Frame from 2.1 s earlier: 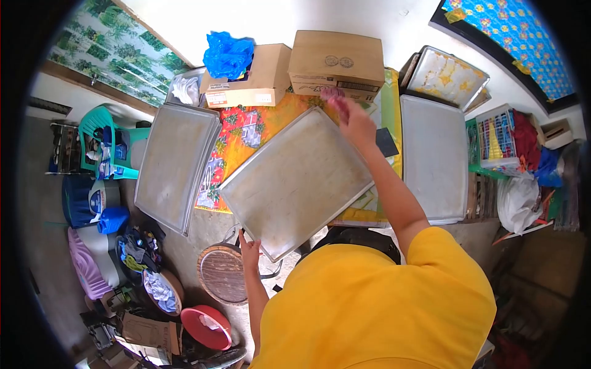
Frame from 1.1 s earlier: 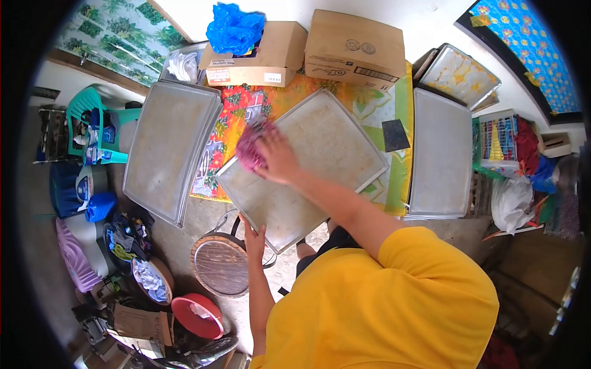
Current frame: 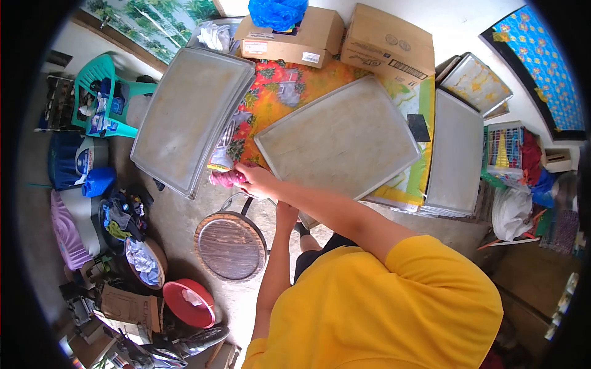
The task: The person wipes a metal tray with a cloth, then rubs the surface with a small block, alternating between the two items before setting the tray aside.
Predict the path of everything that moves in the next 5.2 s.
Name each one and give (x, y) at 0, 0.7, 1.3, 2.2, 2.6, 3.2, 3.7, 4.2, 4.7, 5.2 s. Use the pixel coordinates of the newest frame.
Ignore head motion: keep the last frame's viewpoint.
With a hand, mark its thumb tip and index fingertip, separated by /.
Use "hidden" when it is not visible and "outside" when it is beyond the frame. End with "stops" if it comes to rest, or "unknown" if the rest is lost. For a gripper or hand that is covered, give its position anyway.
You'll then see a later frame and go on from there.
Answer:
dark pink patterned cloth: (229, 178) (323, 153) (274, 116) (358, 190) (431, 172) (309, 155) (379, 114) (302, 134) (282, 108) (296, 202)
left hand: (296, 200)/(282, 186) (272, 212)/(300, 213) (271, 218)/(297, 219) (295, 213)/(300, 213) (286, 206)/(290, 208) (307, 167)/(325, 157) (267, 198)/(270, 200) (268, 207)/(264, 201) (285, 206)/(274, 189) (258, 192)/(281, 192)
right hand: (238, 185)/(234, 171) (320, 165)/(315, 150) (282, 132)/(276, 111) (356, 205)/(348, 197) (426, 176)/(423, 167) (308, 168)/(315, 149) (362, 120)/(371, 107) (304, 142)/(310, 132) (269, 127)/(267, 107) (296, 218)/(285, 211)

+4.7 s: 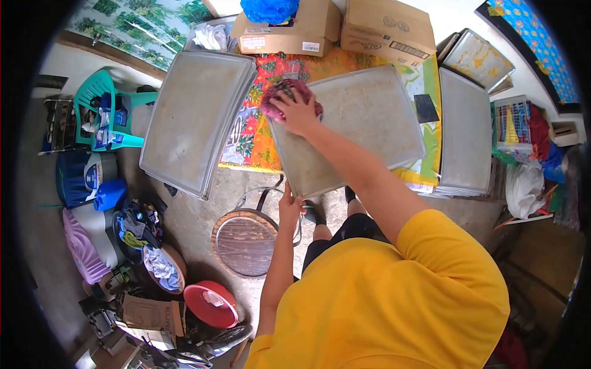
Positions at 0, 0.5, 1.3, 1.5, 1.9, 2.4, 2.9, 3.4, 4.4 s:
metal baking tray: (344, 129) (347, 126) (361, 130) (375, 128) (359, 128) (348, 123) (344, 127) (351, 125) (346, 128)
dark pink patterned cloth: (288, 100) (312, 192) (421, 130) (350, 148) (355, 104) (304, 117) (394, 81) (428, 163) (414, 143)
left hand: (300, 197)/(288, 181) (272, 185)/(295, 183) (296, 168)/(285, 160) (327, 148)/(341, 144) (335, 176)/(316, 163) (294, 165)/(279, 172) (292, 165)/(279, 173) (294, 164)/(280, 172) (293, 163)/(288, 173)
right hand: (276, 119)/(272, 100) (313, 208)/(301, 202) (425, 142)/(425, 123) (352, 155)/(354, 135) (357, 121)/(352, 100) (292, 137)/(286, 119) (382, 80)/(387, 68) (421, 170)/(422, 159) (406, 139)/(410, 126)

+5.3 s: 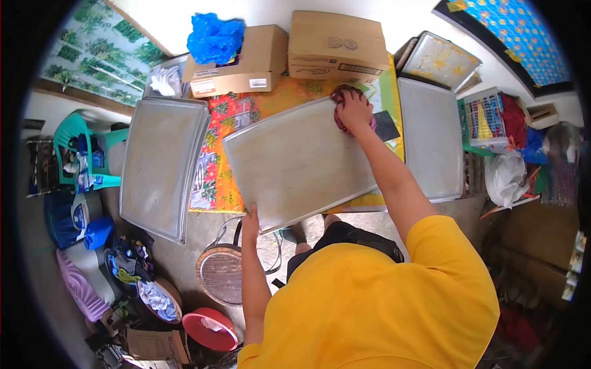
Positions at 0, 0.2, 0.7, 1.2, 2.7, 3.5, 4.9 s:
metal baking tray: (301, 162) (303, 162) (302, 164) (305, 165) (305, 162) (311, 167) (314, 136)
dark pink patterned cloth: (352, 108) (303, 124) (236, 187) (280, 277) (364, 119) (410, 220) (363, 137)
left hand: (253, 204)/(257, 214) (253, 204)/(258, 213) (243, 204)/(263, 210) (225, 209)/(252, 210) (272, 222)/(249, 208) (287, 224)/(295, 208) (280, 117)/(263, 124)
right hand: (342, 104)/(345, 92) (302, 125)/(303, 110) (236, 177)/(228, 167) (272, 253)/(262, 244) (344, 110)/(342, 94) (391, 178)/(388, 163) (357, 114)/(363, 114)

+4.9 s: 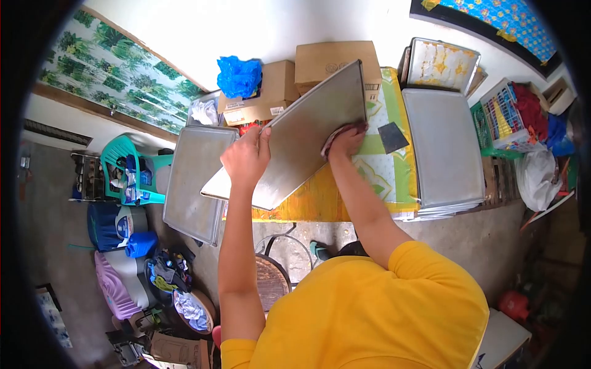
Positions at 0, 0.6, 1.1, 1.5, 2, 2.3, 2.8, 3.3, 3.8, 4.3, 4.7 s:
metal baking tray: (295, 140) (290, 146) (297, 140) (298, 139) (285, 159) (290, 152) (291, 154) (290, 154) (288, 156) (286, 158) (285, 161)
dark pink patterned cloth: (342, 138) (280, 217) (354, 136) (313, 111) (359, 176) stops
dark flat scraper block: (392, 137) (392, 137) (392, 137) (392, 137) (392, 137) (388, 133) (384, 130) (349, 98) (346, 99) (336, 88) (310, 121)
left hand: (269, 128)/(261, 136) (264, 128)/(254, 139) (265, 124)/(255, 135) (265, 122)/(256, 132) (238, 141)/(233, 153) (247, 141)/(237, 149) (261, 162)/(243, 146) (263, 158)/(246, 150) (263, 159)/(245, 151) stops
right hand: (357, 127)/(365, 127) (270, 206)/(266, 200) (362, 116)/(367, 113) (310, 95)/(315, 80) (352, 172)/(349, 159) (384, 139)/(398, 124) (377, 132)/(395, 125) (334, 102)/(360, 96) (335, 104)/(360, 99) (326, 95)/(352, 88) (301, 132)/(322, 110)

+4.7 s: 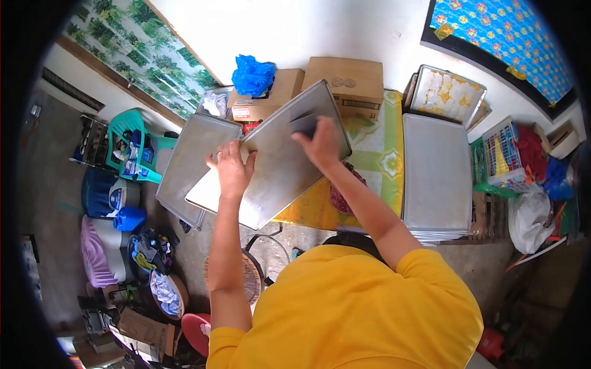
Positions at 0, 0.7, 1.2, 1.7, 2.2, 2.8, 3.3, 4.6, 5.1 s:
metal baking tray: (275, 159) (278, 160) (273, 164) (269, 168) (266, 175) (268, 170) (274, 166) (263, 148) (255, 154)
dark pink patterned cloth: (345, 190) (345, 190) (345, 190) (345, 190) (345, 190) (345, 190) (345, 190) (322, 140) (295, 191)
dark flat scraper block: (306, 126) (278, 185) (276, 183) (239, 182) (235, 211) (290, 193) (378, 159) (381, 163) (381, 163)
left hand: (253, 155)/(238, 142) (251, 155)/(241, 145) (242, 147)/(241, 146) (244, 149)/(240, 155) (244, 149)/(241, 153) (248, 154)/(244, 146) (246, 151)/(240, 145) (235, 141)/(230, 144) (236, 141)/(229, 141)
right hand: (295, 135)/(318, 118) (279, 192)/(290, 171) (270, 192)/(287, 171) (232, 191)/(245, 177) (242, 217)/(241, 208) (280, 200)/(291, 188) (361, 163)/(385, 153) (330, 120)/(333, 118) (300, 170)/(305, 172)

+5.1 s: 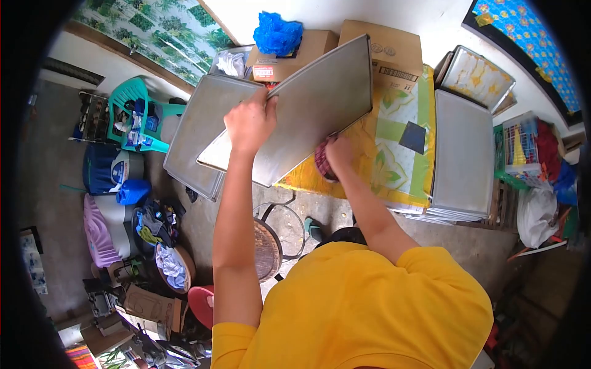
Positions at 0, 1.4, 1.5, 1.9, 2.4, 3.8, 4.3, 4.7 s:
metal baking tray: (297, 114) (299, 123) (300, 124) (298, 126) (292, 133) (292, 125) (288, 116) (284, 117)
dark pink patterned cloth: (326, 159) (368, 118) (368, 111) (353, 87) (247, 183) (262, 186) (268, 176) (270, 179)
left hand: (275, 98)/(265, 98) (292, 113)/(274, 102) (292, 114)/(274, 109) (295, 113)/(275, 110) (277, 101)/(281, 104) (274, 97)/(270, 105) (268, 93)/(264, 100) (267, 91)/(263, 98)
right hand: (333, 137)/(336, 139) (374, 99)/(373, 101) (377, 89)/(378, 91) (362, 55)/(369, 52) (239, 168)/(245, 146) (248, 189)/(234, 173) (250, 187)/(233, 179) (248, 190)/(235, 182)

